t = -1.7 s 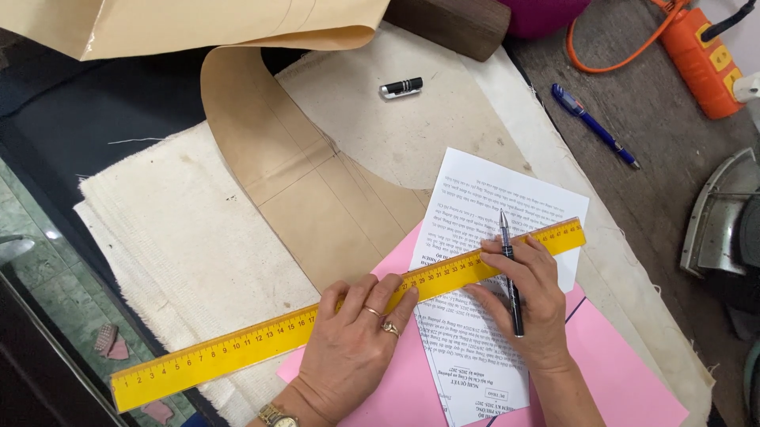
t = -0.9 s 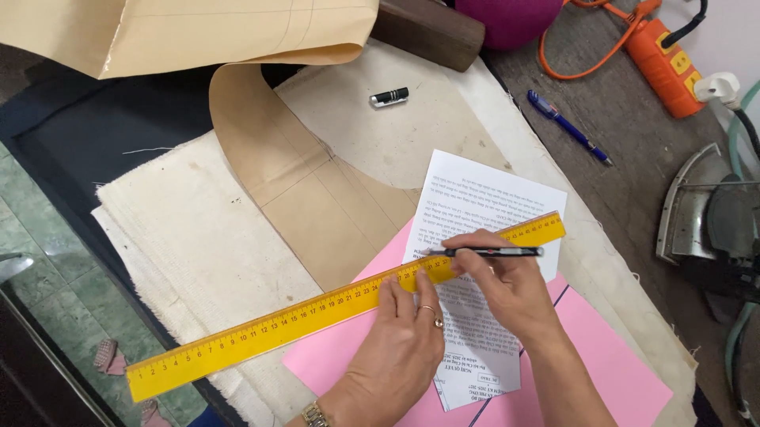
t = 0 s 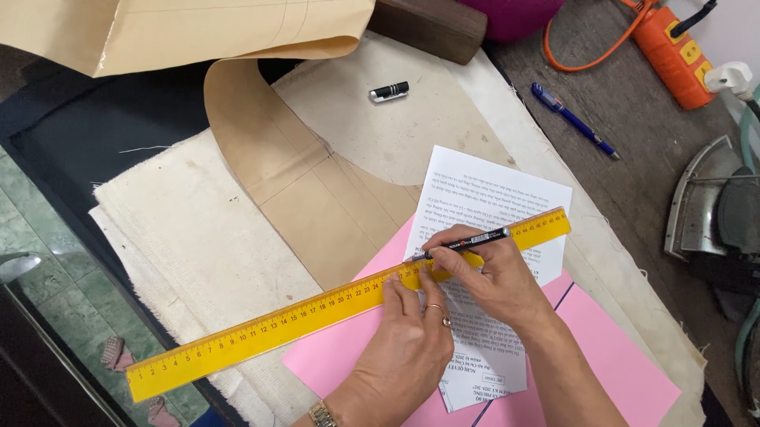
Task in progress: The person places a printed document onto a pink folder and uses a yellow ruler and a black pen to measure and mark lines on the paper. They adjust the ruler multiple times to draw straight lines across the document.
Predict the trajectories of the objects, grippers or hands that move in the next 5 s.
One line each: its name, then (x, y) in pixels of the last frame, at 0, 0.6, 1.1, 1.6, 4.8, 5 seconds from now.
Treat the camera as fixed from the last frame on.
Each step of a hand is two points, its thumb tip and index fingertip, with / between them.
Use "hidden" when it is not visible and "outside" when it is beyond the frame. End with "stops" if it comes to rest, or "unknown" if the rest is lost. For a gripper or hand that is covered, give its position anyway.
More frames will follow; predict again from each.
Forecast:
yellow ruler: (361, 299) (360, 299) (357, 300) (362, 298) (605, 366) (613, 368)
black pen: (461, 244) (483, 236) (531, 218) (468, 253) (628, 402) (638, 412)
left hand: (440, 334)/(431, 309) (440, 333)/(431, 308) (442, 330)/(433, 303) (422, 327)/(425, 296) unknown
right hand: (436, 251)/(426, 249) (460, 242)/(452, 241) (502, 223)/(497, 240) (447, 258)/(432, 249) (588, 378)/(619, 376) (596, 390)/(624, 376)

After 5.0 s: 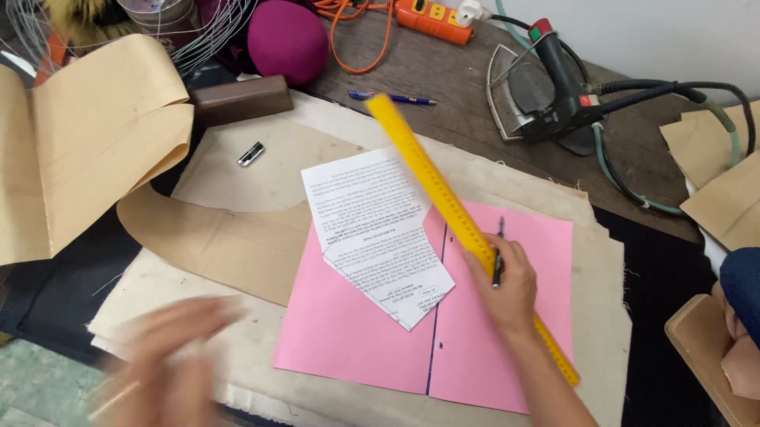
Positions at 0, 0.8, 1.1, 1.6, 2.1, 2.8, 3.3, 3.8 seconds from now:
yellow ruler: (470, 236) (361, 263) (473, 291) (373, 237) (184, 372) (199, 363) stops
black pen: (499, 253) (424, 300) (495, 292) (442, 288) (421, 200) (387, 195) (389, 196) (392, 199)
left hand: (242, 325)/(259, 303) (358, 305)/(371, 304) (359, 310)/(360, 293) (367, 237)/(365, 246) (250, 292)/(240, 309) (260, 298)/(243, 324) stops
right hand: (467, 256)/(482, 237) (396, 313)/(404, 276) (467, 310)/(476, 276) (421, 295)/(419, 267) (410, 192)/(398, 188) (371, 194)/(369, 195) (370, 199)/(368, 194) (372, 201)/(371, 199)

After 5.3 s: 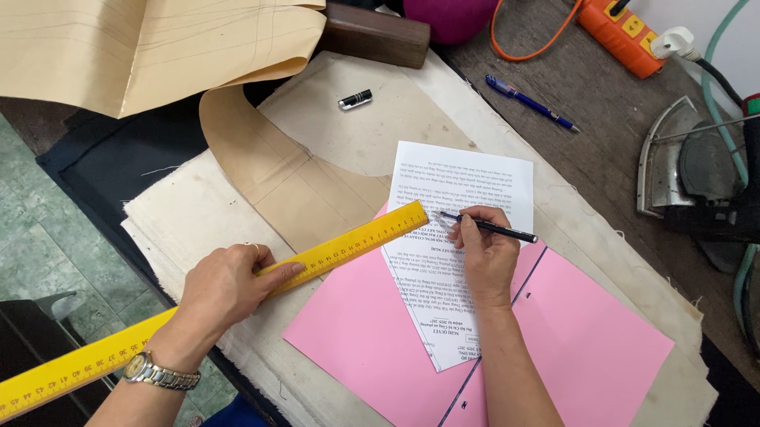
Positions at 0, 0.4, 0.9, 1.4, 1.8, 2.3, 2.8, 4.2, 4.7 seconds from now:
yellow ruler: (216, 302) (218, 302) (221, 301) (222, 301) (221, 301) (219, 301) (219, 302) (216, 304) (233, 294)
black pen: (488, 227) (489, 226) (488, 225) (487, 227) (488, 229) (492, 228) (491, 228) (498, 229) (509, 222)
left hand: (301, 267)/(270, 286) (304, 266)/(272, 285) (306, 264)/(272, 284) (306, 263)/(271, 284) (305, 262)/(271, 283) (303, 268)/(270, 287) (302, 267)/(271, 285) (297, 268)/(268, 289) (281, 253)/(267, 283)
right hand: (466, 218)/(461, 215) (467, 217)/(462, 215) (467, 216)/(461, 214) (466, 219)/(461, 217) (467, 222)/(461, 220) (470, 222)/(462, 219) (470, 223)/(462, 220) (476, 219)/(464, 216) (492, 210)/(478, 204)

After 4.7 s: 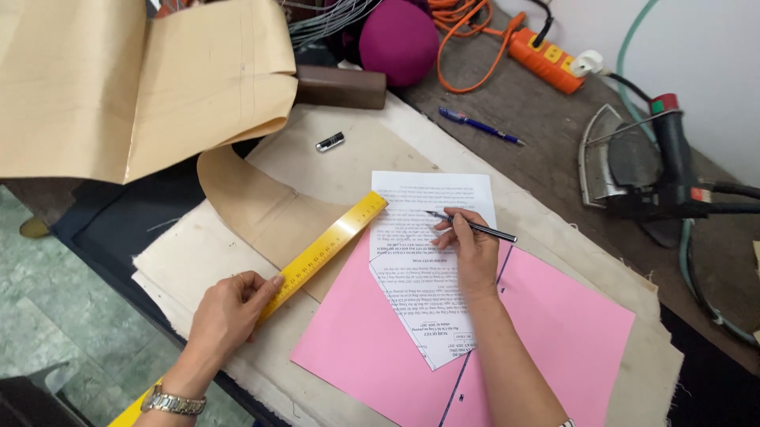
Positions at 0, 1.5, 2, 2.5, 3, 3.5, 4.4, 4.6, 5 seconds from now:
yellow ruler: (243, 320) (483, 322) (473, 323) (472, 324) (474, 324) (469, 322) (470, 323) (470, 326) (482, 351)
black pen: (473, 225) (464, 314) (462, 315) (466, 311) (470, 309) (477, 225) (431, 204) (466, 216) (504, 355)
left hand: (282, 279)/(272, 307) (419, 289)/(421, 259) (422, 291)/(426, 263) (422, 298)/(424, 266) stops
right hand: (457, 218)/(445, 214) (439, 317)/(459, 293) (435, 318)/(453, 295) (439, 318)/(455, 296) (442, 315)/(456, 293) (451, 222)/(439, 216) (415, 208)/(413, 213) (441, 223)/(435, 224) (477, 363)/(485, 339)

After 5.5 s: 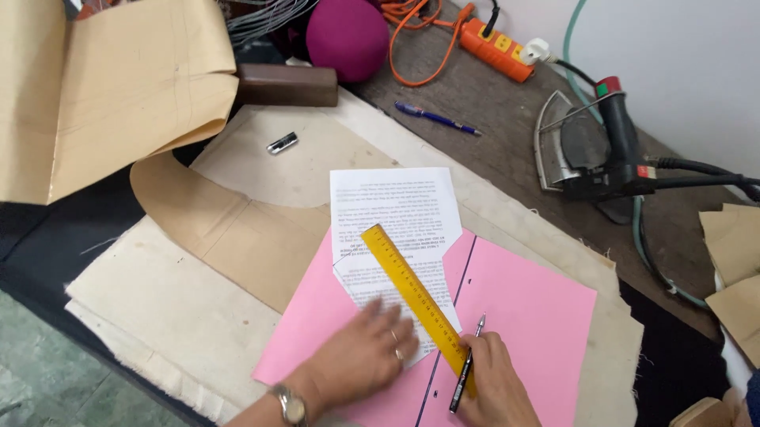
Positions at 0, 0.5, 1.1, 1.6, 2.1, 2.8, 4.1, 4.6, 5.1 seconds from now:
yellow ruler: (461, 362) (461, 326) (406, 269) (344, 274) (341, 263) stops
black pen: (467, 365) (486, 354) (419, 278) (391, 265) (424, 251) stops
white printed paper sheet: (394, 260) (395, 259) (401, 277) stops
left hand: (394, 353)/(414, 333) (410, 351)/(402, 346) (338, 314)/(348, 280) (303, 298)/(310, 272) (328, 285)/(338, 265) (331, 275)/(333, 264) (327, 277)/(332, 265) (326, 273)/(330, 264) (339, 296)/(342, 278)
right hand: (464, 385)/(458, 342) (480, 367)/(473, 323) (402, 276)/(393, 260) (365, 282)/(361, 247) (396, 259)/(399, 231) stops

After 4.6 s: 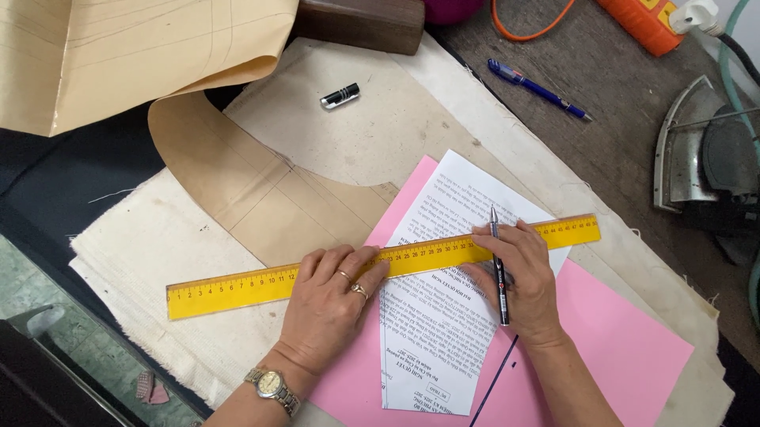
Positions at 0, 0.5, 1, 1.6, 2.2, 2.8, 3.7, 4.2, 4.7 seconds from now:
black pen: (499, 266) (497, 266) (503, 268) (465, 227) (453, 231) (435, 230) (500, 224) (502, 222) (434, 226)
left hand: (376, 274)/(383, 264) (384, 299)/(390, 277) (420, 322)/(436, 281) (415, 330)/(435, 287) (415, 330)/(432, 290) (410, 332)/(428, 298) (412, 335)/(434, 286) (411, 337)/(435, 285) (408, 326)/(426, 296)
right hand: (461, 265)/(477, 238) (462, 265)/(477, 239) (476, 259)/(481, 233) (429, 239)/(426, 232) (419, 240)/(414, 237) (405, 239)/(399, 242) (462, 231)/(456, 232) (466, 229)/(459, 229) (404, 237)/(397, 239)

